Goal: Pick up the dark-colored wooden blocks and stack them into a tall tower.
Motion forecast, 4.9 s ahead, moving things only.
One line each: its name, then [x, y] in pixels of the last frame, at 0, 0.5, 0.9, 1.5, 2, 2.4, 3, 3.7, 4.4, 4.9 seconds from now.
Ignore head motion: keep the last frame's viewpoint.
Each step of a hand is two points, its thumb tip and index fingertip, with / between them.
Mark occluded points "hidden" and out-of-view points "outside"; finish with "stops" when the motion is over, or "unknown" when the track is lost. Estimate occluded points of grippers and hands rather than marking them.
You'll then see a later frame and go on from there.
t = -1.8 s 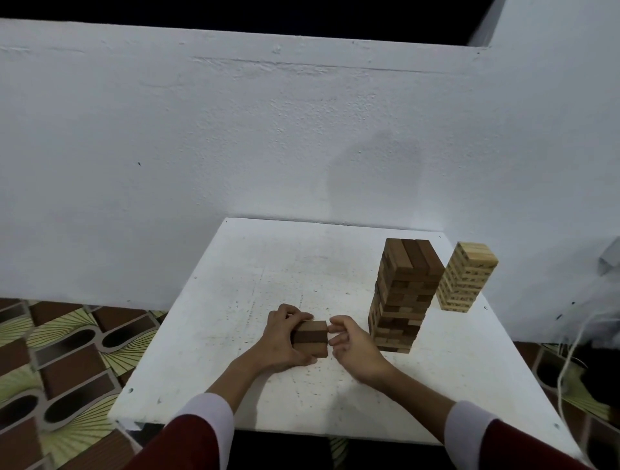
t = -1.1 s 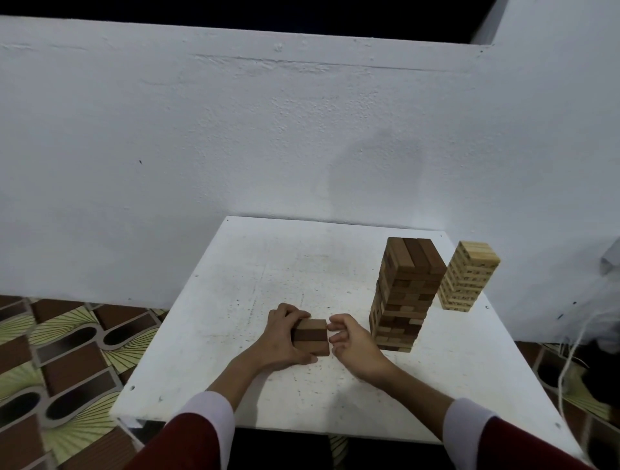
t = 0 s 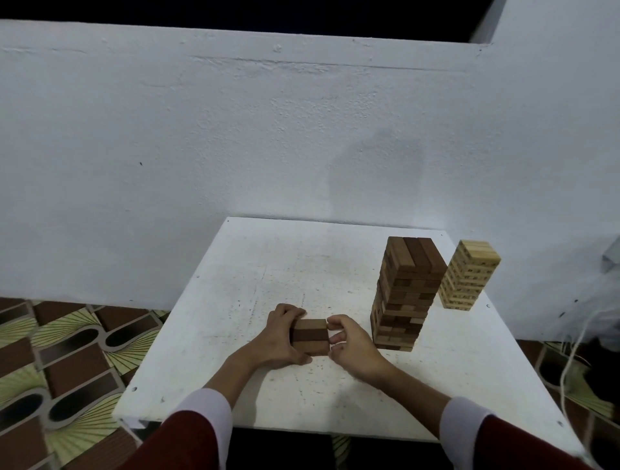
row of three dark wooden blocks: [310, 336] [306, 307] [347, 230] [415, 242] [412, 247] [411, 247] [419, 245] [411, 245] stops
left hand: [313, 359]/[307, 313] [308, 330]/[303, 297] [349, 252]/[344, 215] [429, 261]/[417, 230] [429, 269]/[413, 226] [423, 271]/[416, 217] [405, 231]/[435, 227] [408, 267]/[391, 227] [403, 267]/[396, 228] [384, 298]/[378, 243]
right hand: [332, 350]/[324, 320] [318, 322]/[315, 294] [352, 254]/[355, 202] [430, 266]/[422, 215] [426, 271]/[420, 221] [429, 272]/[419, 221] [468, 229]/[420, 232] [433, 268]/[423, 235] [434, 271]/[412, 239] [437, 309]/[425, 250]

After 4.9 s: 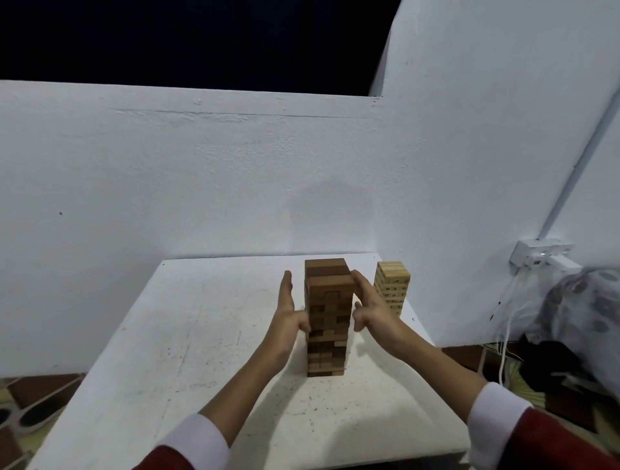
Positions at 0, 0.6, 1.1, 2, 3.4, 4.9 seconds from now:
row of three dark wooden blocks: [329, 273] [329, 273] [329, 274] [327, 276] [235, 256] [216, 246]
dark wooden block tower: [328, 321] [328, 321] [328, 319] [326, 321] [240, 296] [222, 288]
left hand: [305, 326]/[298, 273] [321, 383]/[299, 315] [325, 379]/[312, 317] [321, 377]/[314, 319] [241, 349]/[238, 302] [230, 365]/[225, 364]
right hand: [349, 330]/[343, 275] [331, 379]/[337, 321] [326, 375]/[329, 322] [321, 379]/[324, 329] [242, 350]/[249, 307] [288, 355]/[292, 327]

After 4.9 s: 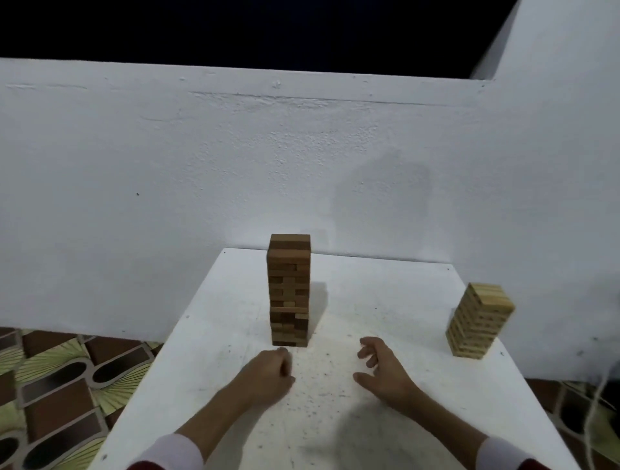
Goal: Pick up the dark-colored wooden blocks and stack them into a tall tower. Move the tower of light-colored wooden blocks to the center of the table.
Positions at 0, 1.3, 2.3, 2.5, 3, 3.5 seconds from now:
light wooden block tower: [479, 321] [477, 320] [412, 313] [384, 309] [359, 307] [357, 309]
left hand: [290, 375]/[286, 375] [477, 357]/[454, 306] [406, 351]/[393, 306] [380, 351]/[370, 306] [356, 348]/[347, 301] [355, 329]/[346, 319]
right hand: [352, 375]/[358, 342] [468, 358]/[470, 315] [403, 351]/[405, 311] [383, 346]/[381, 307] [355, 347]/[358, 304] [352, 347]/[358, 304]

